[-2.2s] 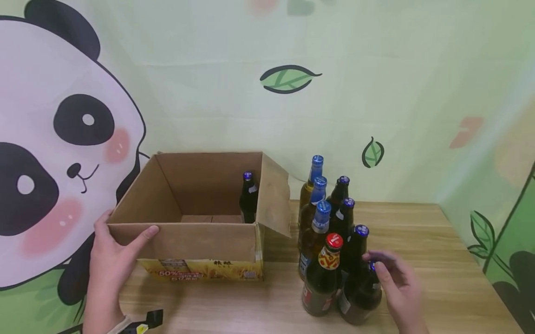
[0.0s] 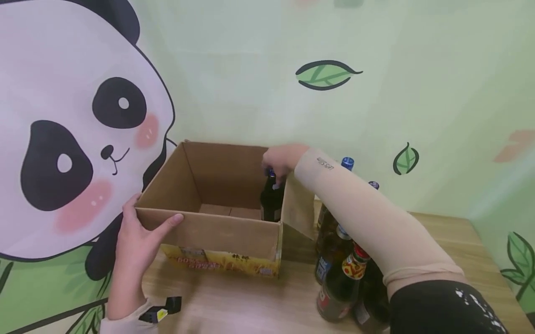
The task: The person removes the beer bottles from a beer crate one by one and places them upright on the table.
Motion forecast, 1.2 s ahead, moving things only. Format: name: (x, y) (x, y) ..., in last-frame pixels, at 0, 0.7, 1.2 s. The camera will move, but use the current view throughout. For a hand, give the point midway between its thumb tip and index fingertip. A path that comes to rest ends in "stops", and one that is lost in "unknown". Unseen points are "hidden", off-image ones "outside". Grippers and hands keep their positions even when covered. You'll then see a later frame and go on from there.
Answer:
dark stubby beer bottle with blue cap: hidden (269, 199) (259, 196)

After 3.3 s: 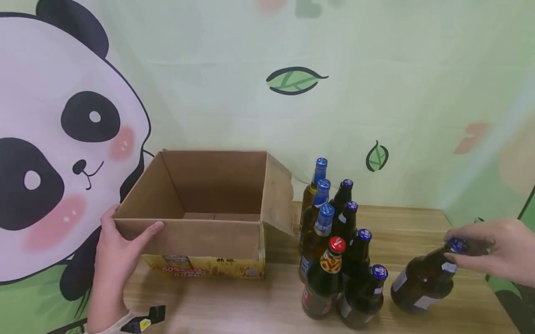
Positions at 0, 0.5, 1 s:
dark stubby beer bottle with blue cap: (425, 280) (407, 294) (401, 296)
right hand: (430, 241) (409, 261) (396, 264)

